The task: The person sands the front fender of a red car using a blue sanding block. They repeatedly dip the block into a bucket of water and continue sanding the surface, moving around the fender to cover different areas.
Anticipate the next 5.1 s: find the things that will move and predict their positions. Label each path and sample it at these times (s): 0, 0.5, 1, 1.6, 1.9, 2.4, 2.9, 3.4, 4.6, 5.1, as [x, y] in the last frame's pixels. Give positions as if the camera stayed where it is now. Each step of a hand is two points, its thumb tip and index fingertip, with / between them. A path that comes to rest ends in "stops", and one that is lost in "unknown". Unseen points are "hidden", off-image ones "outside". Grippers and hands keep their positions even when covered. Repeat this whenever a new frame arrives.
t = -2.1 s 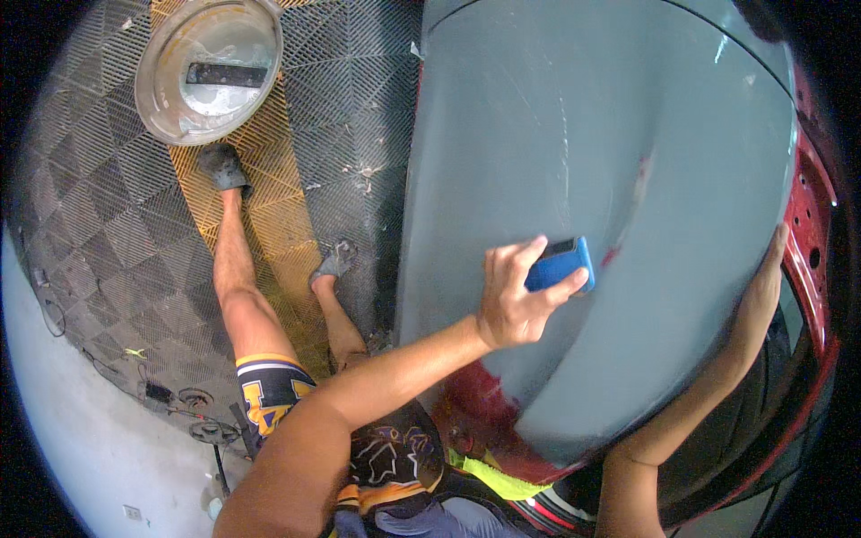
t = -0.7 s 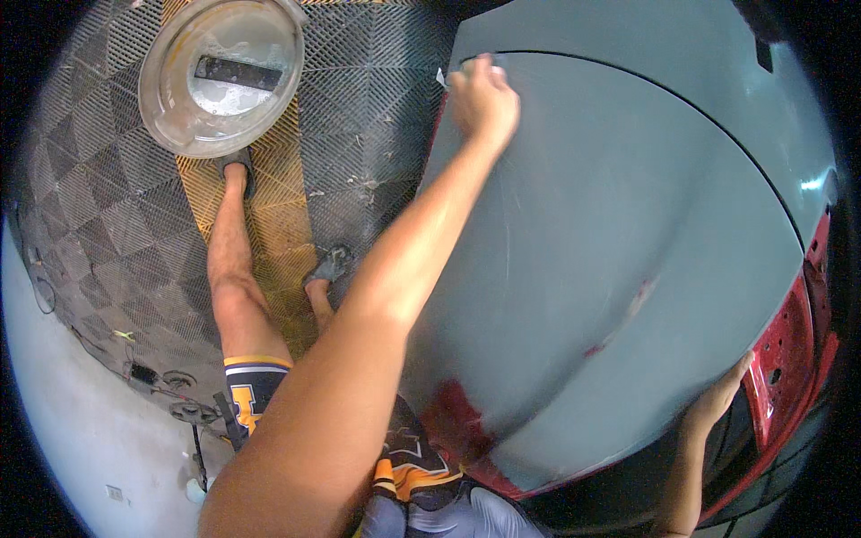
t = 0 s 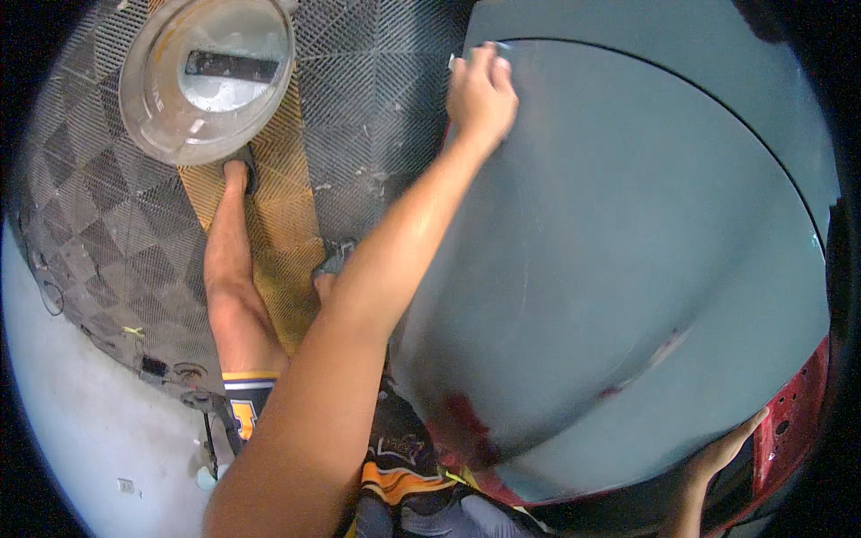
blue sanding block: [490, 62] [472, 75] [480, 77] [559, 78] [540, 71] [475, 77] [498, 98] [475, 227] [512, 93] [429, 233]
left hand: [505, 63]/[492, 50] [476, 54]/[465, 49] [484, 58]/[473, 52] [578, 97]/[571, 64] [529, 64]/[517, 46] [493, 90]/[480, 67] [525, 119]/[506, 92] [490, 217]/[486, 183] [536, 107]/[520, 85] [439, 197]/[429, 181]
right hand: [759, 420]/[755, 399] [741, 424]/[755, 400] [742, 429]/[756, 405] [757, 433]/[752, 402] [751, 423]/[759, 391] [768, 419]/[769, 398] [769, 410]/[768, 392] [771, 414]/[767, 395] [757, 419]/[768, 394] [762, 423]/[769, 410]

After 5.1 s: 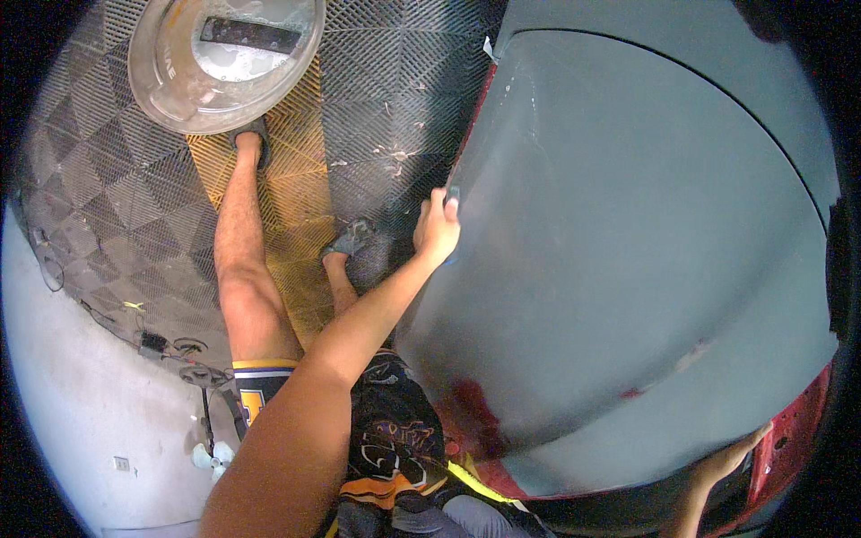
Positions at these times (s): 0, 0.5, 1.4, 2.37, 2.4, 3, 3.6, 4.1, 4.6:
blue sanding block: [449, 215] [457, 163] [450, 318] [368, 469] [376, 485] hidden hidden [214, 299] [283, 329]
left hand: [461, 179]/[450, 162] [464, 142]/[454, 132] [449, 311]/[446, 280] [325, 487]/[403, 506] [338, 499]/[418, 517] unknown
right hand: [761, 428]/[768, 417] [761, 429]/[771, 416] [733, 354]/[729, 332] [326, 488]/[307, 427] [346, 497]/[333, 447] unknown

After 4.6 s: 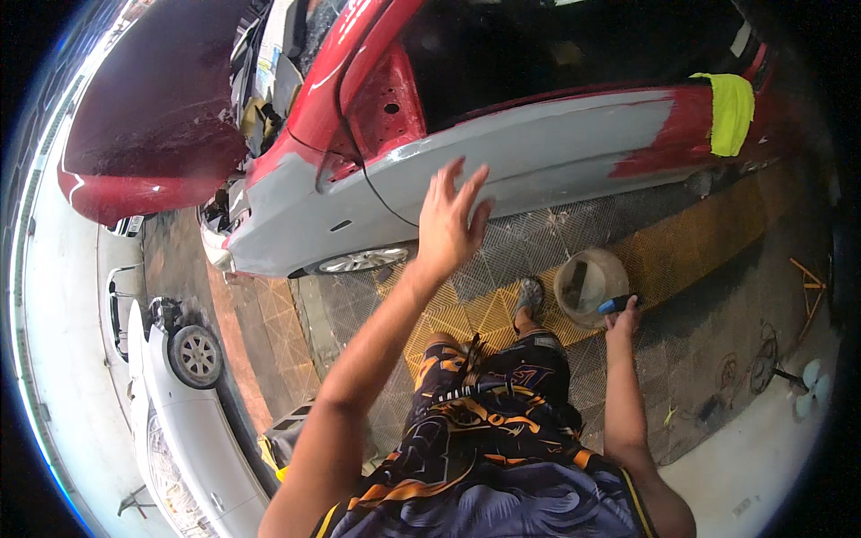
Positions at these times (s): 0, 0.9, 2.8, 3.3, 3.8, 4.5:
blue sanding block: [618, 304] [610, 292] [562, 208] [583, 191] [624, 191] [500, 196]
left hand: [487, 204]/[486, 166] [545, 125]/[527, 87] unknown
right hand: [634, 296]/[629, 304] [615, 279]/[614, 284] [568, 203]/[582, 206] [593, 183]/[599, 189] [619, 177]/[622, 181] [510, 189]/[520, 179]

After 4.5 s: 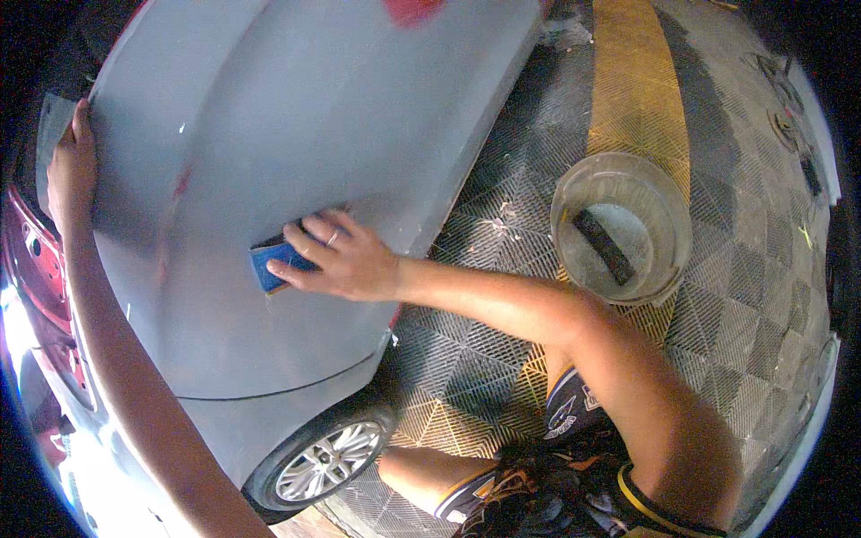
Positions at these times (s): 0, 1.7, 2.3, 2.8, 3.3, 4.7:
blue sanding block: [289, 256] [443, 127] [326, 207] [245, 246] [242, 196] [315, 139]
right hand: [295, 231]/[284, 199] [442, 99]/[464, 106] [311, 207]/[339, 198] [225, 267]/[260, 238] [229, 199]/[259, 172] [286, 132]/[336, 111]

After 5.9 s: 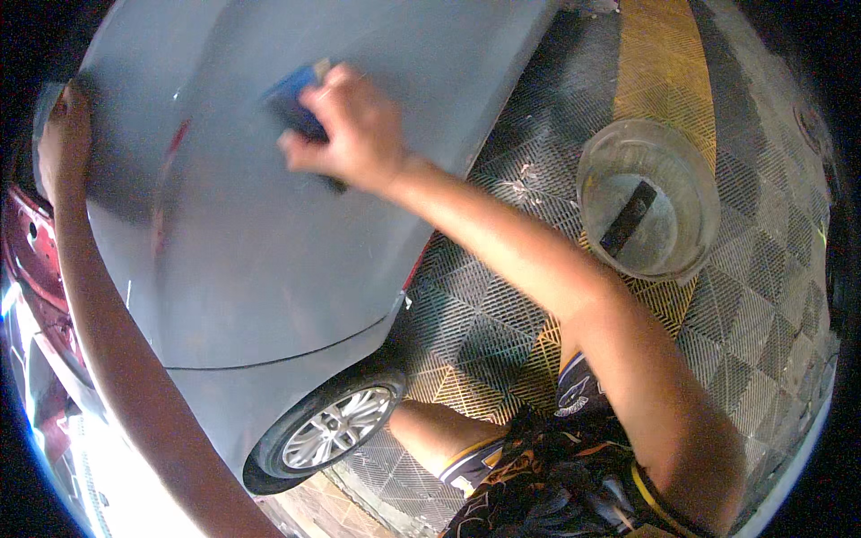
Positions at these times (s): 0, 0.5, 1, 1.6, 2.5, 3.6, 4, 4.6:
blue sanding block: [307, 113] [320, 193] [326, 214] [326, 223] [392, 213] [403, 201] [418, 181] [424, 141]
right hand: [287, 131]/[320, 87] [301, 231]/[330, 195] [294, 231]/[345, 179] [348, 201]/[357, 204] [445, 177]/[444, 177] [454, 155]/[452, 161] stops

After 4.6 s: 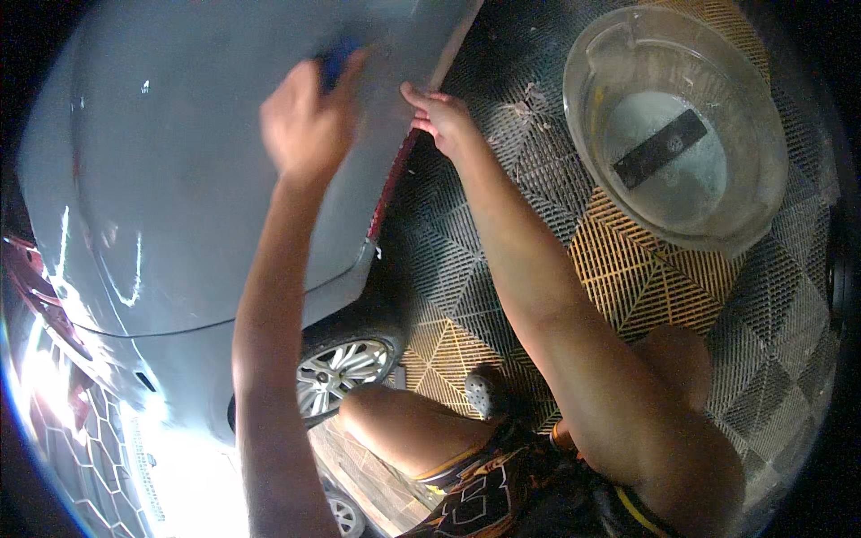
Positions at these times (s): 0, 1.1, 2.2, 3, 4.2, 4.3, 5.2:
blue sanding block: [332, 73] [297, 92] [378, 112] [424, 239] [654, 119] [628, 110] outside
left hand: [340, 89]/[361, 53] [312, 113]/[323, 79] [393, 133]/[387, 99] [424, 226]/[405, 204] [651, 153]/[653, 122] [633, 146]/[632, 116] outside
right hand: [400, 87]/[417, 95] [401, 82]/[409, 92] [414, 85]/[420, 106] [437, 203]/[427, 186] [458, 149]/[468, 154] [444, 150]/[456, 155] [416, 27]/[422, 52]

